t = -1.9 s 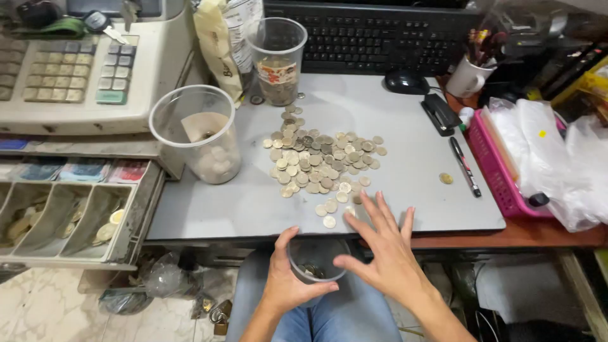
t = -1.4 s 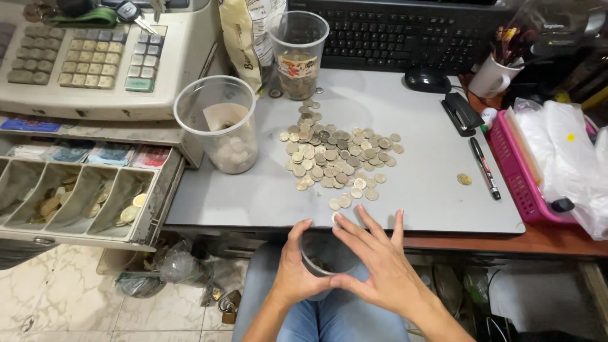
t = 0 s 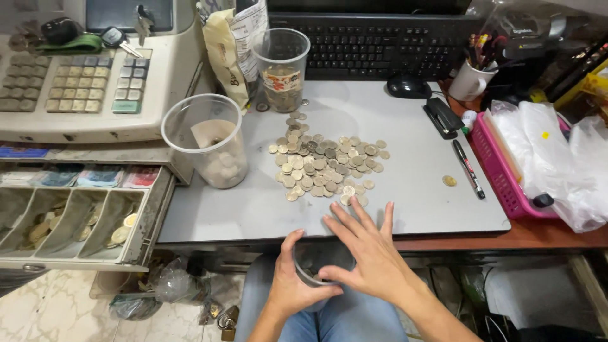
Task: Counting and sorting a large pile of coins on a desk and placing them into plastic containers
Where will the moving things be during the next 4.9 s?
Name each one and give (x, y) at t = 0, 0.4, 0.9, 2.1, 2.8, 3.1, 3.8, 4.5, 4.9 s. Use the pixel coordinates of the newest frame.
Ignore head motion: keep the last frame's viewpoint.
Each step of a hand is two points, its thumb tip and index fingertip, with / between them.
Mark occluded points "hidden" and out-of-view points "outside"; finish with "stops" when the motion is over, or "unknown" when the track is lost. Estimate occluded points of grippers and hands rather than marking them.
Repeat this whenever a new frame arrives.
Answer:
right hand: (320, 275)/(324, 218) (329, 267)/(335, 208) (340, 259)/(348, 207) (333, 255)/(344, 202) (341, 290)/(329, 241) (341, 201)/(357, 154) (337, 282)/(327, 242) (351, 246)/(365, 195) (341, 267)/(334, 218)

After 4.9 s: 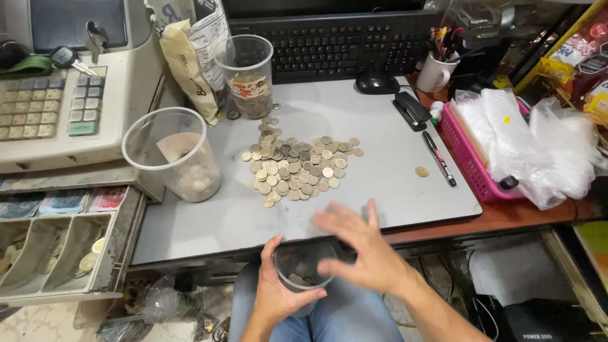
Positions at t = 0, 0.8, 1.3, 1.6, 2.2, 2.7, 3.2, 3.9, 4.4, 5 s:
right hand: (320, 270)/(312, 220) (313, 248)/(325, 194) (314, 225)/(325, 173) (344, 273)/(324, 221) (337, 257)/(330, 203) (327, 274)/(333, 220) (321, 246)/(331, 190) (329, 244)/(340, 193) (325, 215)/(343, 165) (333, 190)/(351, 149)

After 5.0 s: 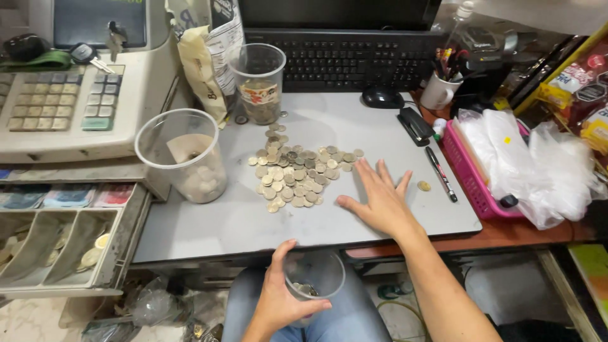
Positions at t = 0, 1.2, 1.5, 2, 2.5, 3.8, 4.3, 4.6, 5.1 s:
clear plastic cup with a few coins: (313, 276) (312, 277) (310, 277) (311, 279) (309, 278) (315, 278) (312, 277) (316, 275) (289, 298)
large silver coin: hidden hidden (393, 186) (421, 188) stops
dark coin: hidden hidden hidden hidden hidden hidden (344, 158) (286, 217) (91, 239)
left hand: (329, 307)/(293, 243) (326, 310)/(291, 246) (324, 310)/(289, 246) (324, 311)/(290, 247) (324, 311)/(289, 247) (328, 311)/(292, 247) (325, 311)/(293, 245) (327, 306)/(298, 241) (311, 312)/(298, 252)
right hand: (338, 198)/(357, 160) (350, 233)/(359, 192) (384, 215)/(396, 181) (415, 213)/(400, 193) (377, 232)/(387, 201) (352, 175)/(347, 167) (352, 171)/(342, 158) (288, 220)/(294, 214) (103, 234)/(86, 231)

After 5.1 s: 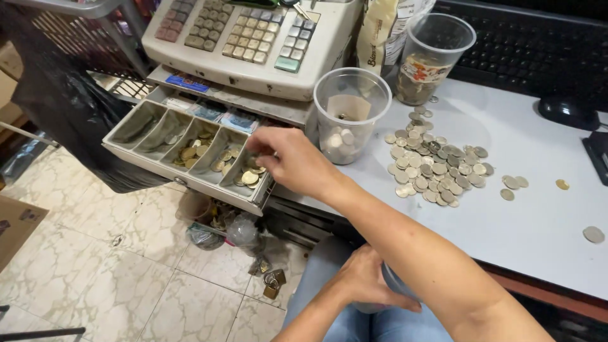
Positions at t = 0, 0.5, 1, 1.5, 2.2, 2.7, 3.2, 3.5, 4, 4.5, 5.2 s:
clear plastic cup with a few coins: (391, 283) (421, 275) (429, 280) (428, 279) (431, 282) (418, 277) stops
left hand: (416, 308)/(411, 243) (427, 312)/(413, 230) (434, 317)/(425, 238) (434, 314)/(428, 239) (433, 318)/(424, 240) (422, 314)/(406, 236) (424, 313)/(408, 236) stops
right hand: (261, 161)/(252, 154) (449, 213)/(446, 202) (473, 230)/(475, 197) (462, 219)/(454, 180) (469, 266)/(484, 219) (465, 272)/(466, 221) (447, 314)/(448, 256) (433, 271)/(446, 224) (435, 268)/(447, 220) (438, 269)/(459, 214) (438, 248)/(462, 200)

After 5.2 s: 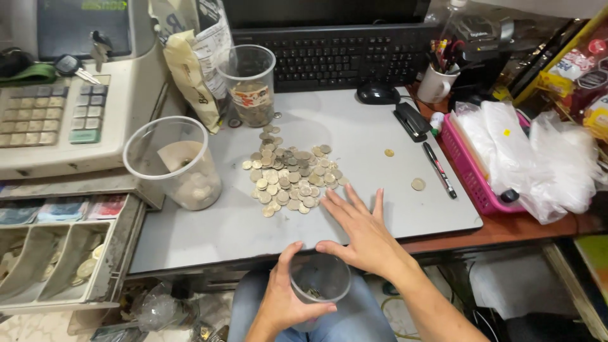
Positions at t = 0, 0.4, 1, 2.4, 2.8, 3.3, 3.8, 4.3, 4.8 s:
right hand: (317, 248)/(321, 197) (325, 261)/(315, 214) (328, 241)/(321, 213) (320, 264)/(324, 210) (328, 245)/(330, 198) (333, 271)/(325, 217) (332, 289)/(324, 238) (325, 283)/(318, 238) (303, 218)/(304, 170)

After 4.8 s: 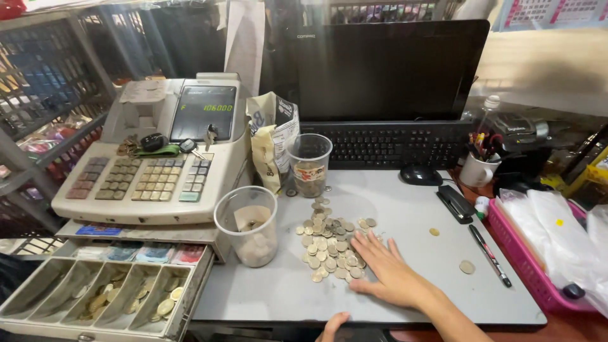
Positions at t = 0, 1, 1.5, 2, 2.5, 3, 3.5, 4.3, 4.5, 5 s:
right hand: (349, 287)/(352, 240) outside/(361, 323) outside/(364, 326) outside/(362, 323) outside/(367, 307) (376, 329)/(387, 271) (363, 327)/(373, 268) (372, 340)/(380, 284) outside/(372, 291) outside/(382, 284)

